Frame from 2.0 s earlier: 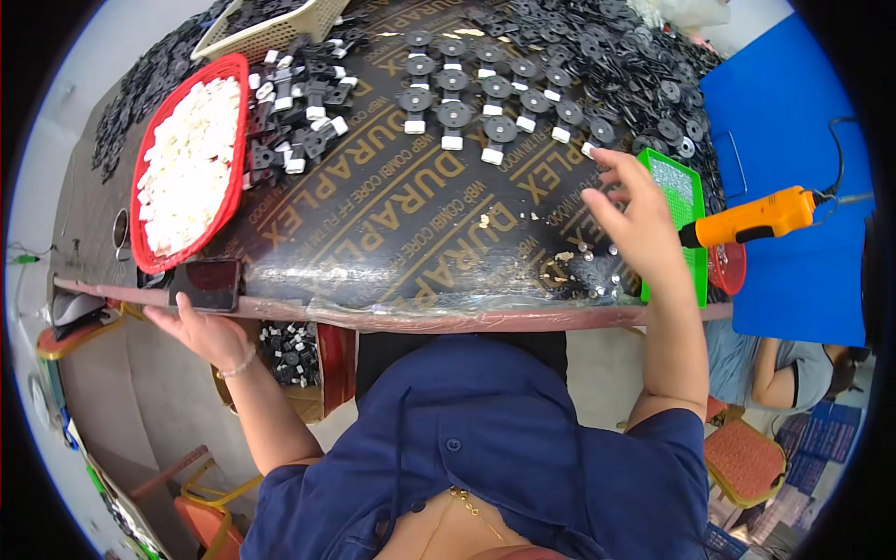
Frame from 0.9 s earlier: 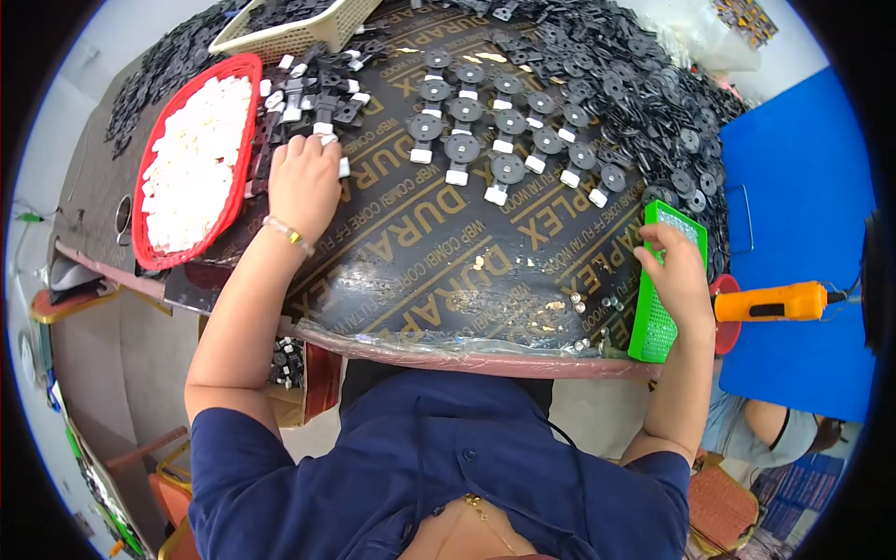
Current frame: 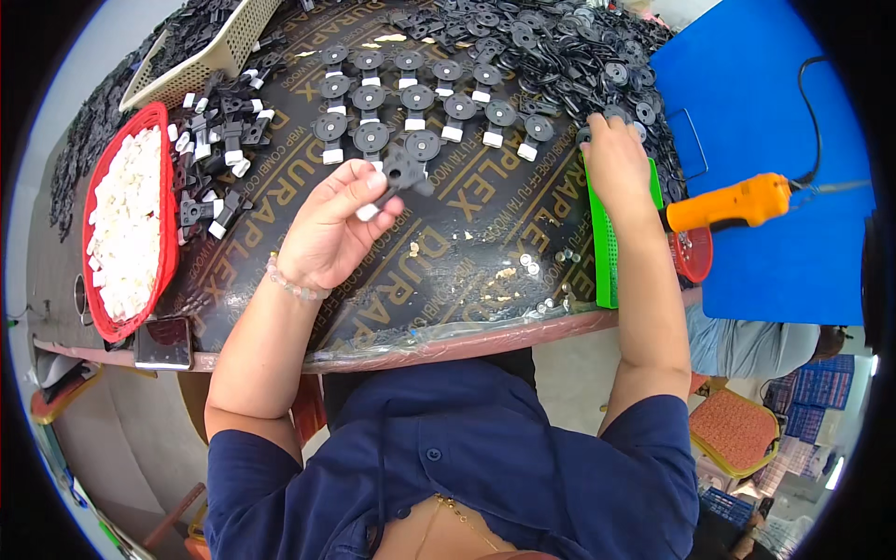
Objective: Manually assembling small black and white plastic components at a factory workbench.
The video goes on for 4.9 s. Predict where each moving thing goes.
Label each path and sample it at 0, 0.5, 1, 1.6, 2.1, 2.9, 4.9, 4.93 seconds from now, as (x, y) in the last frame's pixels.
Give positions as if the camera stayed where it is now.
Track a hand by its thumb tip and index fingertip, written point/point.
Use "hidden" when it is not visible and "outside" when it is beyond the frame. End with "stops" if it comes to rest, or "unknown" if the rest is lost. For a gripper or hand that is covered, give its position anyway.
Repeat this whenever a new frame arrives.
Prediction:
black bracket with white tip: (389, 185) (398, 190) (403, 195) (413, 206) (440, 233) (424, 221) (461, 175) (461, 175)
black plastic disc: hidden (534, 156) (505, 198) (502, 204) (502, 207) (501, 211) (469, 152) (469, 152)
left hand: (373, 174)/(374, 178) (405, 202)/(401, 156) (399, 191)/(407, 158) (409, 204)/(420, 173) (440, 237)/(445, 198) (420, 199)/(434, 189) (389, 236)/(402, 204) (379, 223)/(395, 183)
right hand: (591, 146)/(598, 129) (538, 154)/(536, 143) (520, 214)/(502, 177) (530, 264)/(534, 257) (458, 223)/(455, 215) (504, 219)/(501, 180) (285, 207)/(271, 189) (299, 202)/(288, 182)

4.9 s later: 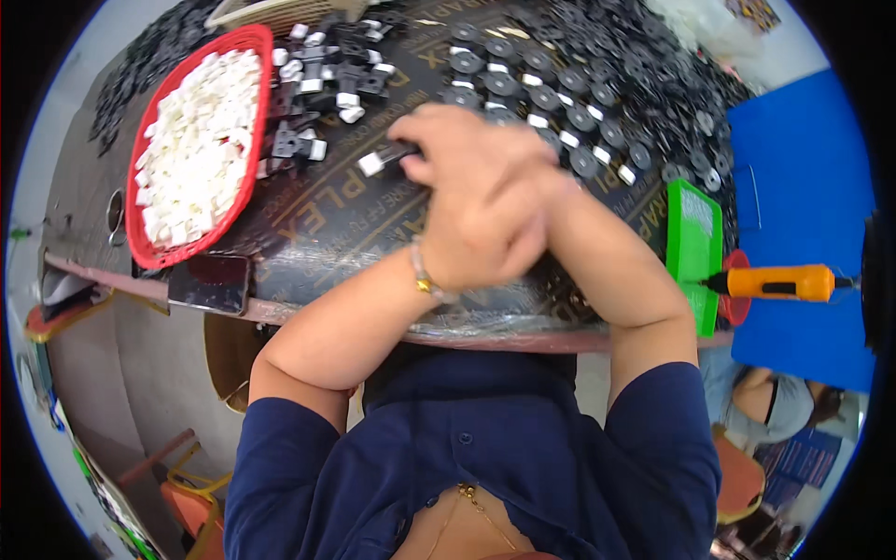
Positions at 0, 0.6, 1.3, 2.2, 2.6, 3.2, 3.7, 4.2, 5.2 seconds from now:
black bracket with white tip: (388, 154) (555, 188) (542, 214) (530, 208) (535, 202) (540, 201) (540, 216) (580, 199) (610, 195)
black plastic disc: hidden hidden hidden hidden (608, 230) (591, 195) (551, 193) (590, 176) (621, 179)
small metal washer: hidden hidden (553, 209) (542, 196) (537, 191) (541, 189) hidden hidden hidden
left hand: (529, 205)/(564, 174) (548, 205)/(550, 181) (552, 231)/(556, 191) (542, 193)/(547, 186) (518, 173)/(547, 174) (524, 174)/(545, 170) (527, 177)/(546, 173) (533, 187)/(549, 172) (555, 275)/(579, 246)
right hand: (410, 163)/(401, 141) (619, 287)/(622, 284) (570, 205)/(570, 199) (676, 164)/(681, 169) (619, 234)/(620, 227) (594, 223)/(596, 180) (555, 217)/(565, 175) (593, 204)/(595, 160) (320, 173)/(329, 141)

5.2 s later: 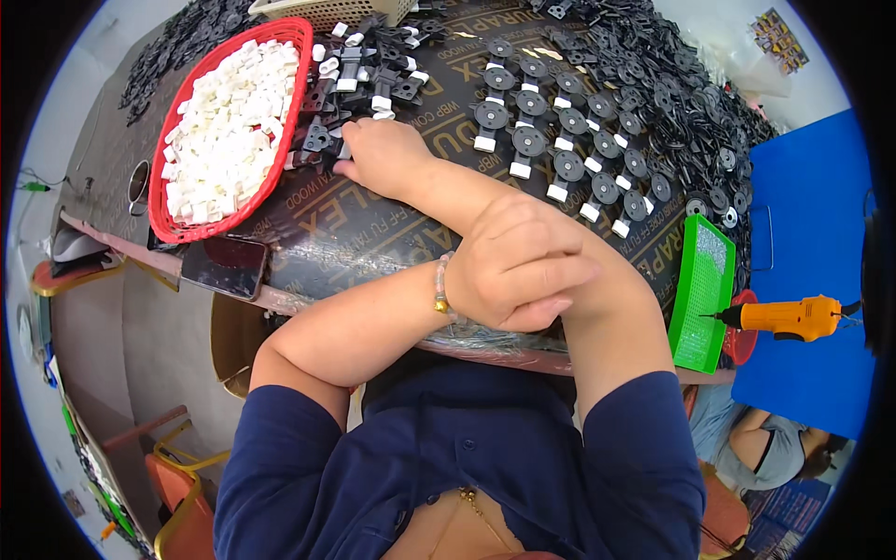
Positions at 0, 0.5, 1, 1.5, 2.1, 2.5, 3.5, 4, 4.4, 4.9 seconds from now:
black bracket with white tip: hidden (556, 191) (563, 216) (562, 231) (571, 260) (557, 254) (555, 234) (558, 230) (551, 218) (553, 219)
black plastic disc: hidden hidden hidden hidden hidden hidden hidden (700, 186) (590, 267) (600, 221)
left hand: (563, 294)/(587, 268) (556, 192)/(523, 126) (556, 196)/(563, 184) (558, 213)/(566, 200) (567, 258)/(579, 232) (563, 245)/(568, 230) (557, 222)/(560, 207) (557, 217)/(560, 202) (551, 206)/(554, 191) (539, 196)/(555, 191)
right hand: (343, 174)/(354, 143) (559, 231)/(574, 208) (620, 348)/(621, 341) (625, 304)/(628, 290) (584, 259)/(595, 236) (661, 218)/(664, 202) (708, 170)/(711, 167) (706, 193)/(712, 196) (600, 267)/(609, 261) (587, 245)/(598, 198)

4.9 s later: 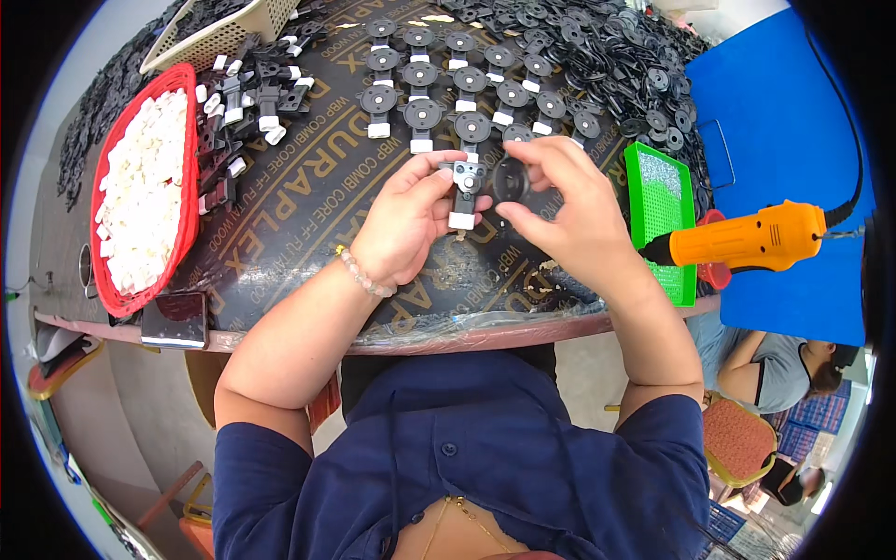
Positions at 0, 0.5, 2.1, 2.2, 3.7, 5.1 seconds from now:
black bracket with white tip: (465, 190) (462, 191) (344, 57) stops
black bracket with white tip: hidden hidden (470, 188) (473, 190) (500, 238) (493, 227)
black plastic disc: (510, 181) (468, 161) (344, 39) stops
left hand: (447, 169)/(467, 159) (429, 155)/(457, 147) (478, 190)/(466, 151) (480, 193)/(475, 157) (498, 225)/(515, 207) (490, 221)/(507, 194)
right hand: (511, 208)/(510, 155) (476, 176)/(460, 130) (576, 271)/(577, 258) (584, 281)/(585, 268) (534, 222)/(531, 212) (519, 222)/(516, 215)

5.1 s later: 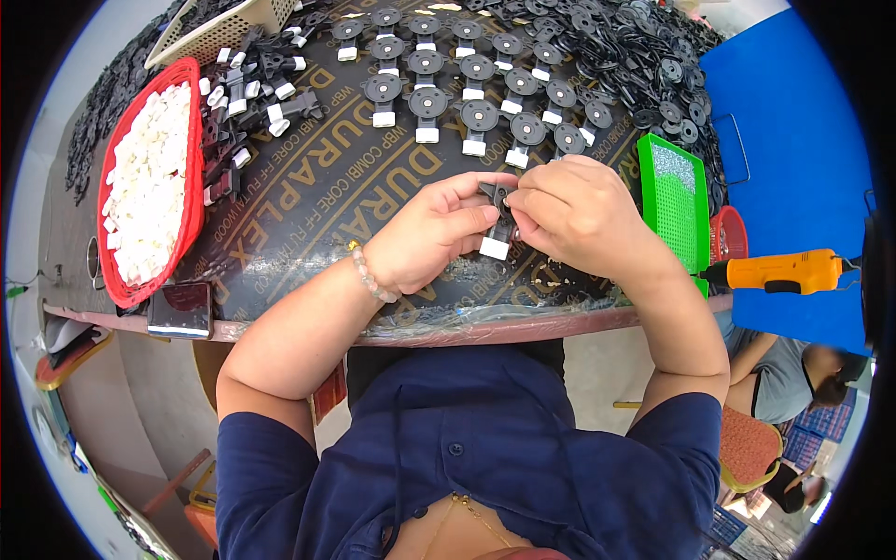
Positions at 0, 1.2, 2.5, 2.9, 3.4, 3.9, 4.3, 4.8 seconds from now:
black bracket with white tip: (498, 218) (484, 206) (461, 191) (458, 187) (459, 183) (462, 184) (480, 212) (474, 197)
black plastic disc: hidden hidden hidden hidden hidden (544, 224) (494, 185) (484, 169)
small metal washer: hidden (489, 197) hidden hidden hidden (465, 171) hidden hidden
left hand: (495, 213)/(514, 185) (480, 189)/(505, 169) (468, 174)/(480, 158) (463, 172)/(475, 154) (464, 165)/(473, 149) (443, 157)/(476, 146) (468, 169)/(496, 158) (452, 153)/(477, 133)
right hand: (525, 214)/(522, 206) (506, 222)/(502, 194) (586, 224)/(590, 214) (624, 118)/(636, 110) (558, 259)/(548, 237) (548, 249)/(549, 205) (503, 214)/(498, 157) (490, 194)/(477, 137)

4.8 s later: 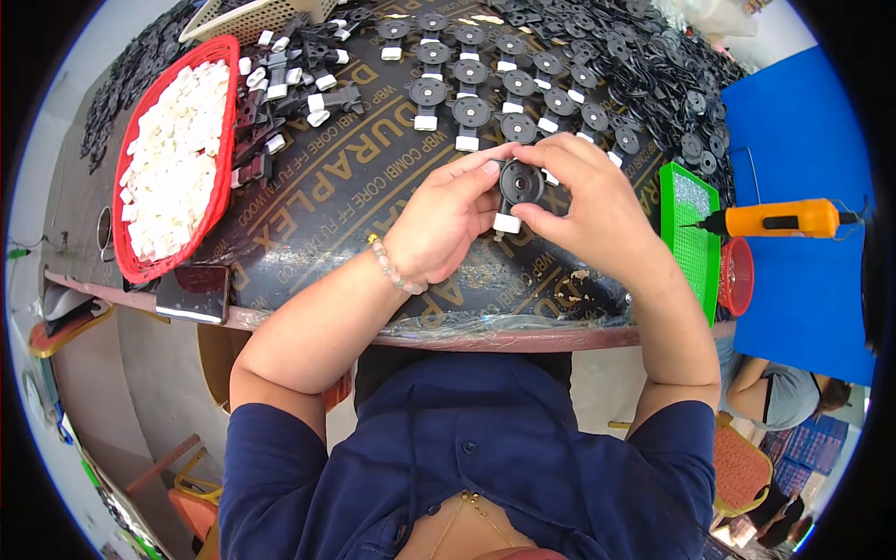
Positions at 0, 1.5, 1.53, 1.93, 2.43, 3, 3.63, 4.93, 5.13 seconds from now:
black bracket with white tip: (510, 209) (383, 90) stops
black bracket with white tip: hidden (468, 141) (467, 137) (460, 146) (513, 190) (508, 189) (489, 180) (510, 194) (506, 203)
black plastic disc: (521, 182) (387, 69) stops
black plastic disc: (524, 187) (524, 187) (524, 187) (524, 187) (524, 187) (524, 187) (524, 255) (538, 189) (522, 176)
left hand: (496, 164)/(518, 148) (459, 132)/(479, 120) (453, 130)/(472, 115) (447, 135)/(466, 114) (508, 184)/(515, 154) (506, 180)/(514, 159) (499, 166)/(503, 148) (500, 176)/(516, 160) (498, 171)/(514, 156)
right hand: (528, 207)/(522, 152) (544, 195)/(534, 165) (541, 201)/(532, 171) (548, 294)/(545, 269) (624, 239)/(628, 236) (551, 173)/(551, 163) (534, 251)/(528, 229) (541, 217)/(550, 161) (539, 204)/(526, 148)

